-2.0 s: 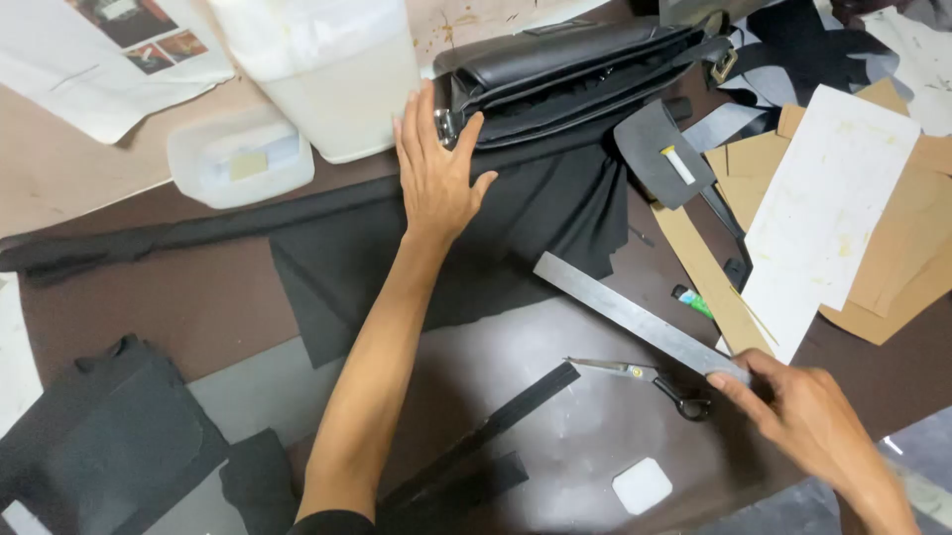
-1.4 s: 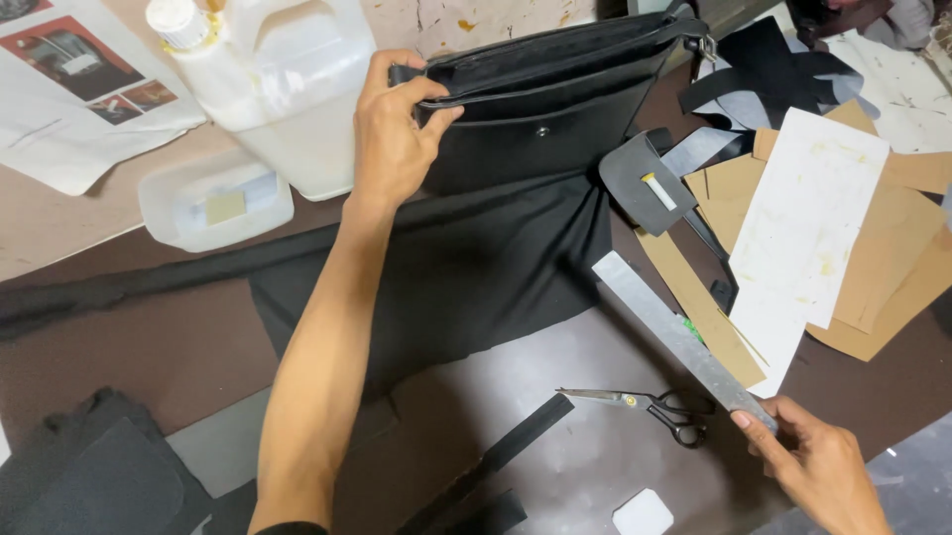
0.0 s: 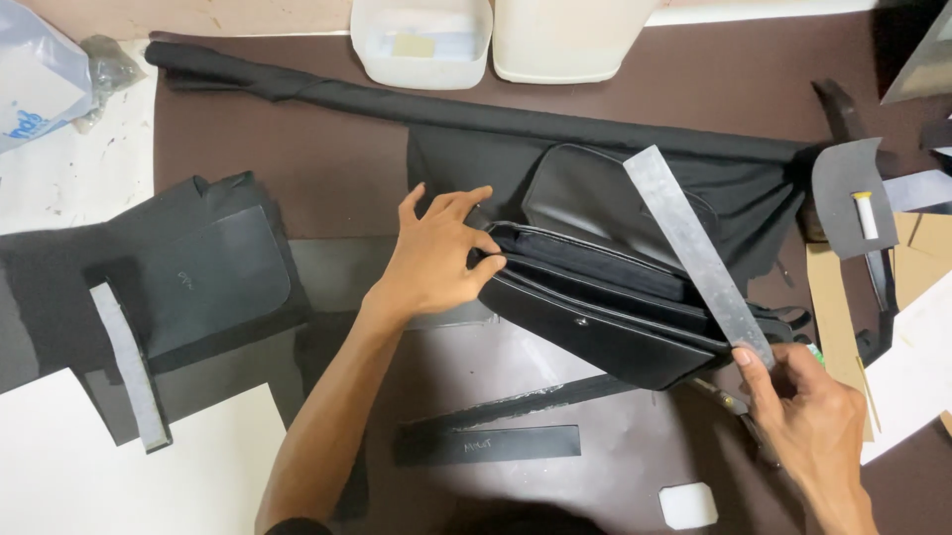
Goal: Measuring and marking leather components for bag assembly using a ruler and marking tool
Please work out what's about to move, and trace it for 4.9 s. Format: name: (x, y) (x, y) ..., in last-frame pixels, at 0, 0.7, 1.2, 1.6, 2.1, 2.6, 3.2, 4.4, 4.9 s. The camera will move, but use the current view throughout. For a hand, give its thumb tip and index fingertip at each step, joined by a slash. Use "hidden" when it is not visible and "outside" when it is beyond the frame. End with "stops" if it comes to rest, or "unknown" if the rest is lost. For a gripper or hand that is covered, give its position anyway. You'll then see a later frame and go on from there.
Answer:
long steel ruler: (766, 372) (744, 381) (725, 382) (717, 389) (709, 404) (702, 412) (691, 417) (687, 426) (681, 433)
left hand: (500, 261)/(498, 267) (488, 249)/(485, 279) (489, 247)/(461, 275) (492, 255)/(505, 258) (492, 254)/(508, 255) stops
right hand: (744, 356)/(767, 372) (710, 387)/(741, 386) (690, 381)/(726, 389) (678, 377)/(714, 389) (671, 401)/(712, 410) (667, 409)/(705, 418) (658, 414)/(690, 418) (661, 426)/(693, 438) (660, 437)/(690, 450)

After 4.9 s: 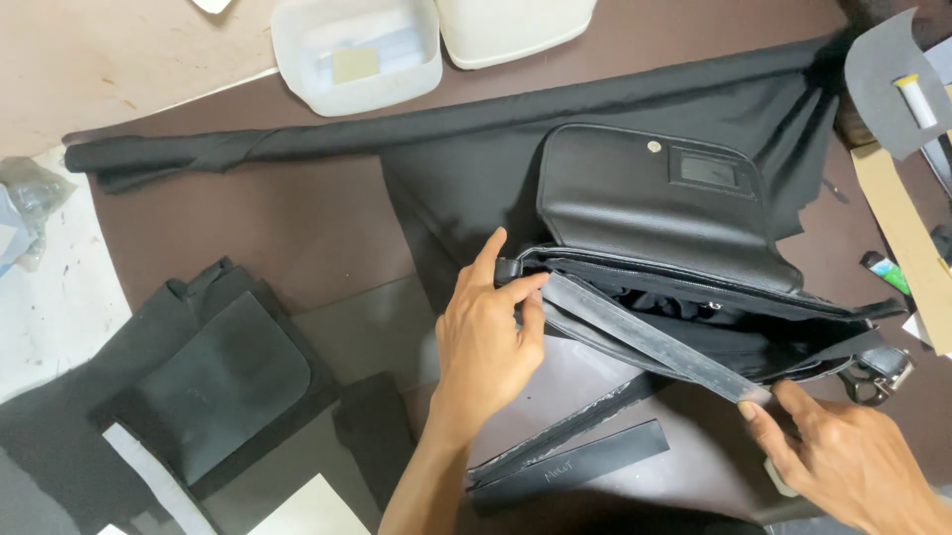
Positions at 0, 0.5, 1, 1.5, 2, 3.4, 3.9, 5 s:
black leather bag: (669, 279) (673, 277) (679, 275) (674, 269) (680, 274) (677, 275) (679, 275) (688, 265)
long steel ruler: (781, 409) (787, 397) (792, 378) (809, 384) (784, 396) (759, 406) (760, 408) (817, 450)
left hand: (529, 299)/(544, 280) (549, 299)/(536, 295) (552, 308)/(552, 309) (524, 269)/(503, 305) (525, 266)/(506, 301) (547, 276)/(538, 295) (538, 272)/(514, 310) (600, 330)/(576, 288)
right hand: (758, 420)/(796, 425) (760, 403)/(802, 417) (764, 382)/(804, 385) (781, 384)/(829, 405) (752, 401)/(787, 403) (727, 407)/(760, 419) (727, 409)/(759, 421) (783, 443)/(798, 449)

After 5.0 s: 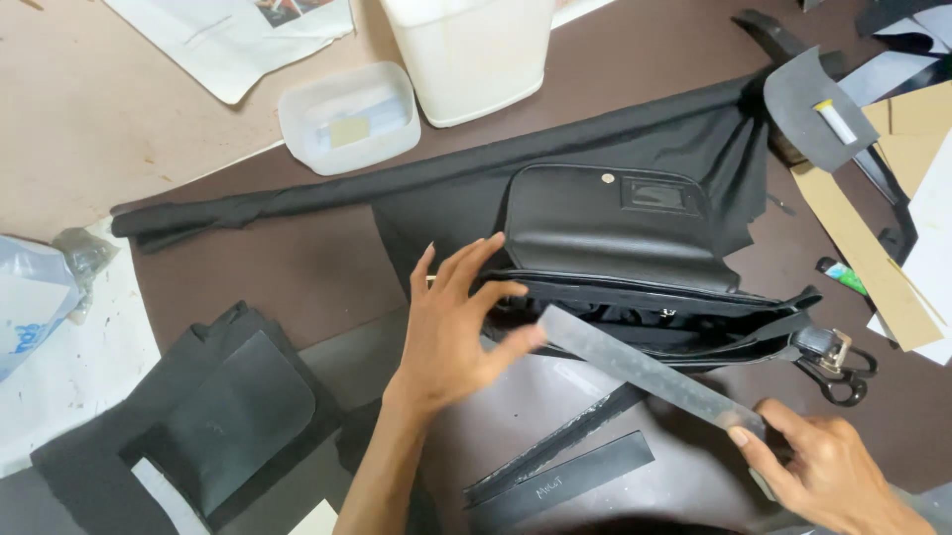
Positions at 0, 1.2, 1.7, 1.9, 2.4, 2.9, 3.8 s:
long steel ruler: (773, 440) (822, 491) (724, 465) (722, 462) (677, 482) (553, 474) (611, 476)
left hand: (542, 331)/(519, 297) (515, 373)/(497, 345) outside outside outside/(462, 531) outside outside
right hand: (741, 435)/(758, 441) (790, 476)/(834, 510) (681, 479)/(715, 476) (680, 477)/(714, 467) (629, 497)/(653, 475) (486, 508)/(502, 469) (547, 495)/(580, 473)

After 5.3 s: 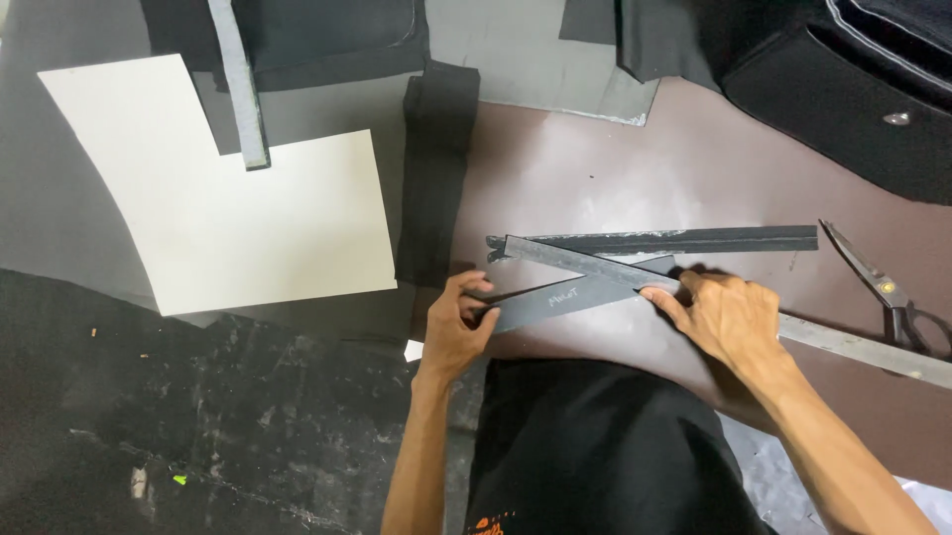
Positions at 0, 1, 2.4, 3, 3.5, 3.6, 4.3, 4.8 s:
long steel ruler: (729, 305) (720, 285) (720, 280) (719, 268) (748, 250) (747, 247) (753, 245) (721, 243)
left hand: (498, 310)/(485, 279) (477, 253)/(473, 243) (490, 249)/(459, 229) (487, 246)/(466, 234) (483, 249)/(478, 242) (488, 247)/(470, 237) (490, 253)/(460, 235) (496, 247)/(455, 234)
right hand: (649, 292)/(692, 301) (636, 282)/(687, 284) (645, 286)/(679, 257) (653, 272)/(654, 246) (654, 261)/(659, 230) (685, 255)/(703, 225) outside (810, 270)/(808, 258)

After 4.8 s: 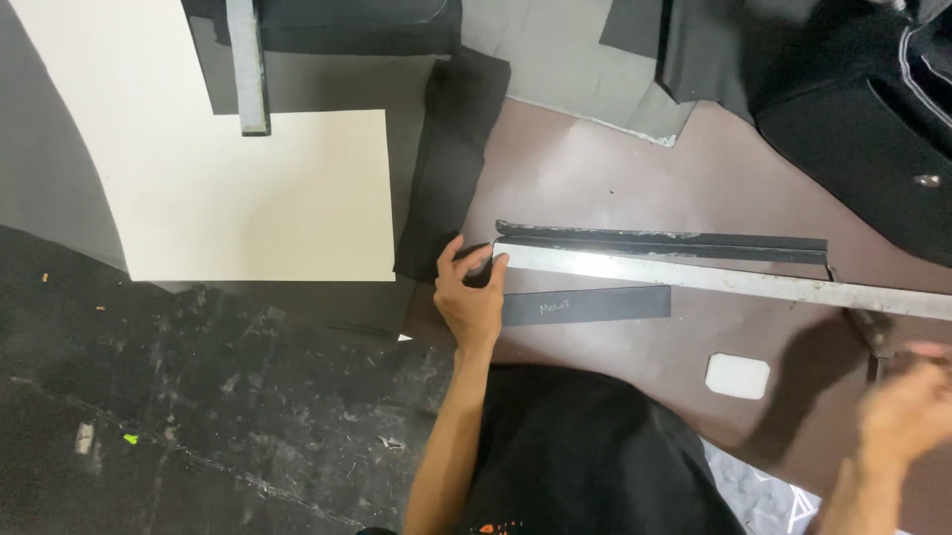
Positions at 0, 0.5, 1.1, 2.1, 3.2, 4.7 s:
thin gold marking pen: hidden (572, 246) (507, 253) (549, 240) (532, 245) (527, 241)
right hand: (809, 314)/(808, 301) (587, 238)/(566, 245) (512, 253)/(511, 240) (552, 241)/(540, 223) (509, 241)/(505, 248) (506, 240)/(504, 248)

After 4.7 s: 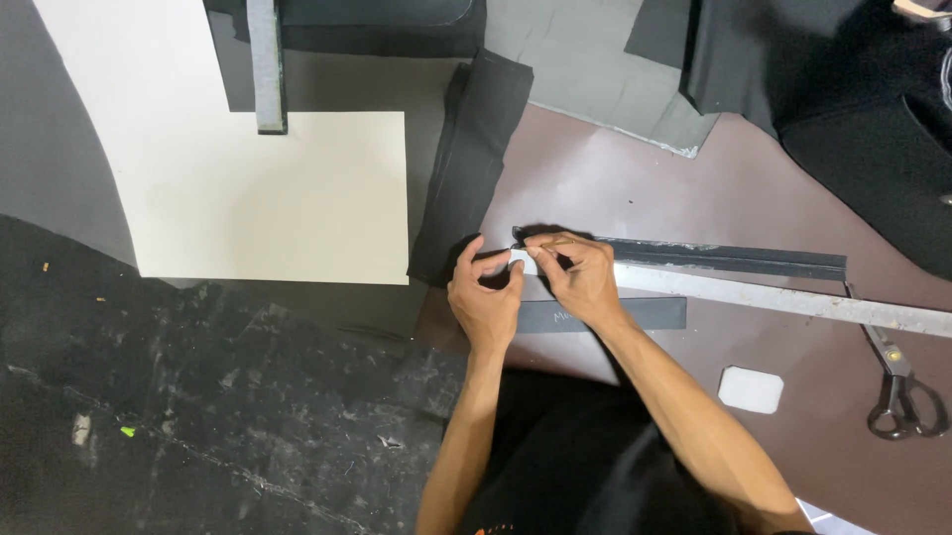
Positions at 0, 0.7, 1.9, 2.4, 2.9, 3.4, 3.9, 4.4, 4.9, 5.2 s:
long steel ruler: (748, 293) (749, 296) (750, 301) (751, 309) (758, 315) (754, 331) (747, 340) (747, 330) stops
long black zipper strip: (678, 256) (678, 256) (676, 271) (675, 278) (679, 280) stops
thin gold marking pen: (550, 250) (624, 243) (627, 269) (628, 283) (641, 309) (636, 299) (622, 311) (622, 302) stops
left hand: (521, 267)/(484, 239) (522, 268)/(485, 238) (523, 251)/(509, 232) (519, 252)/(512, 235) (510, 259)/(505, 234) (507, 239)/(500, 226) (518, 246)/(508, 229) (519, 242)/(506, 225) stops
right hand: (529, 248)/(527, 256) (619, 253)/(604, 253) (631, 302)/(625, 272) (634, 311)/(625, 283) (643, 302)/(625, 278) (640, 297)/(628, 268) (621, 306)/(609, 278) (622, 298)/(606, 265) stops

